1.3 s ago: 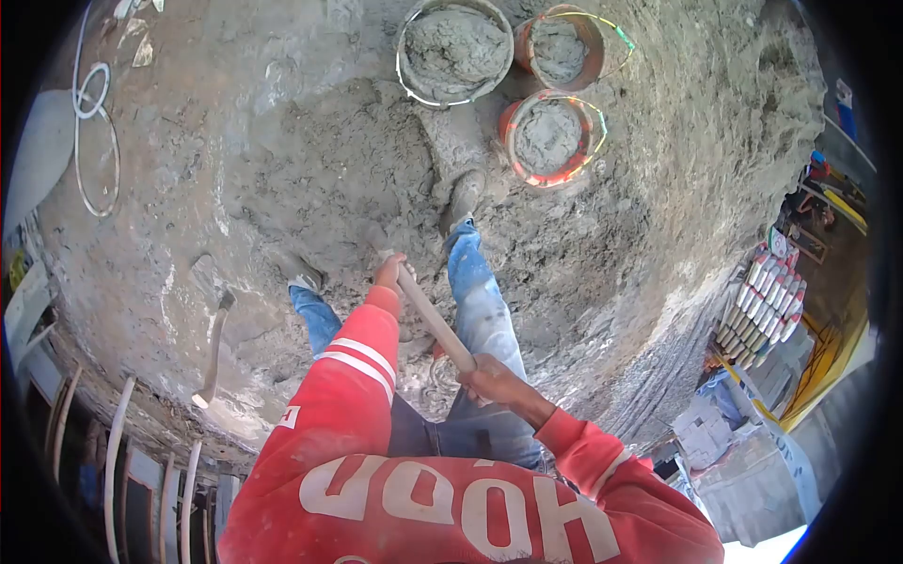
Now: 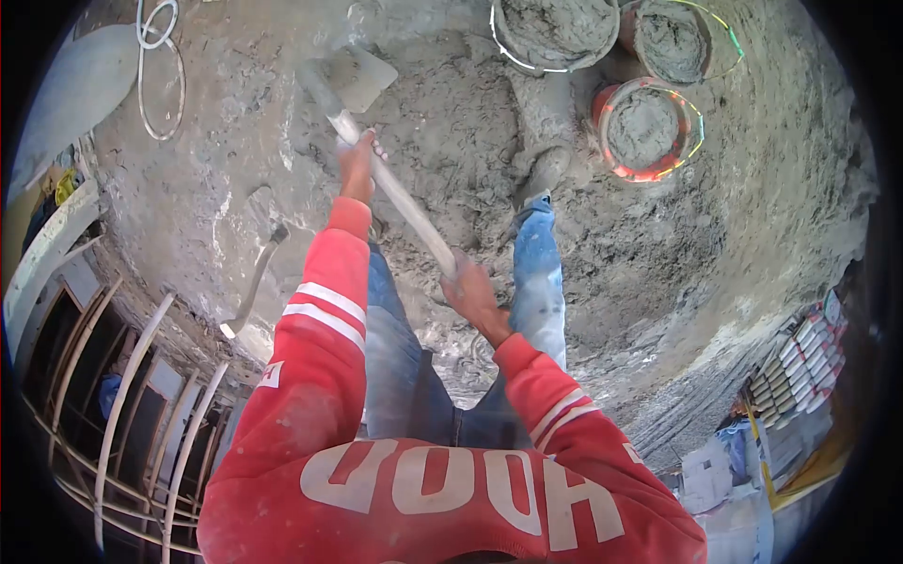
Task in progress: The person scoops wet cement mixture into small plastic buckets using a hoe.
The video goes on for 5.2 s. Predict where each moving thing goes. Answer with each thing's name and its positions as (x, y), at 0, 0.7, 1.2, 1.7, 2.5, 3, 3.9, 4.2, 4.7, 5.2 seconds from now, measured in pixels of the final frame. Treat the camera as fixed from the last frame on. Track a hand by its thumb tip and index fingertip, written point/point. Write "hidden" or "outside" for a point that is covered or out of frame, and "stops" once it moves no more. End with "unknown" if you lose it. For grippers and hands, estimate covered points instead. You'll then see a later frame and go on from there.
wooden-handled hoe: (387, 180) (439, 218) (462, 283) (548, 263) (576, 132) (378, 242) (452, 284) (573, 245) (700, 101) (625, 224)
left hand: (378, 131)/(369, 131) (462, 232)/(445, 223) (476, 284)/(468, 280) (520, 194)/(515, 198) (590, 67)/(570, 63) (386, 226)/(370, 223) (468, 265)/(463, 266) (541, 179)/(533, 181) (724, 102)/(717, 101) (574, 107)/(568, 69)
right hand: (450, 281)/(458, 263) (462, 328)/(475, 322) (456, 347)/(457, 352) (552, 429)/(560, 414) (556, 273)/(568, 261) (412, 321)/(422, 307) (452, 350)/(458, 353) (565, 402)/(569, 387) (630, 221)/(637, 211) (576, 381)/(585, 376)

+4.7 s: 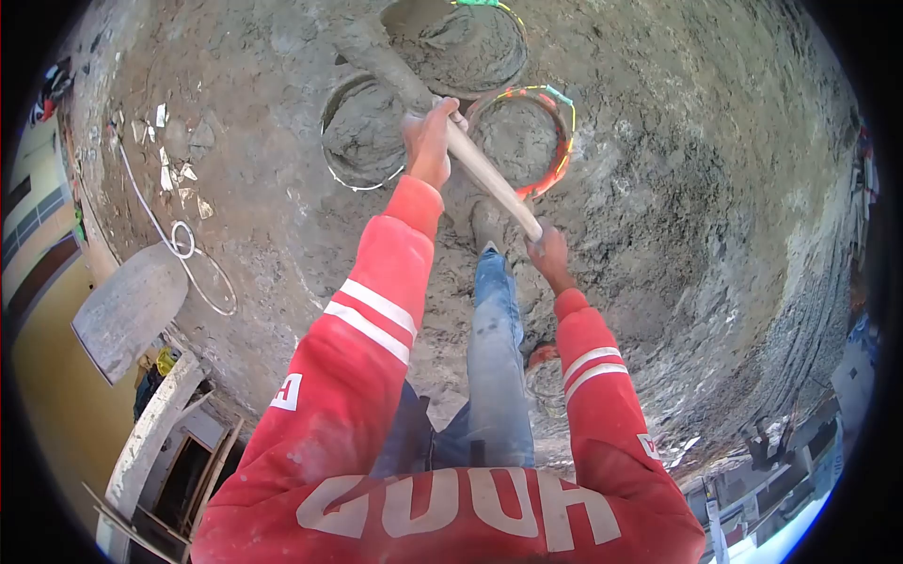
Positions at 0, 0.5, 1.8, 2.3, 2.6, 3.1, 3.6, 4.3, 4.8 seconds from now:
wooden-handled hoe: (444, 130) (511, 264) (586, 242) (477, 258) (433, 280) (464, 242) (487, 264) (518, 331) (518, 331)
left hand: (457, 108)/(452, 114) (391, 211)/(379, 183) (575, 263)/(585, 237) (467, 277)/(472, 253) (453, 278)/(447, 276) (502, 240)/(491, 231) (473, 236)/(464, 221) (364, 211)/(364, 186) (416, 172)/(398, 168)
right hand: (531, 243)/(535, 228) (518, 409)/(531, 402) (514, 279)/(510, 277) (424, 299)/(416, 298) (408, 338)/(402, 338) (441, 376)/(450, 365) (481, 393)/(492, 386) (552, 246)/(565, 236) (539, 117)/(558, 116)

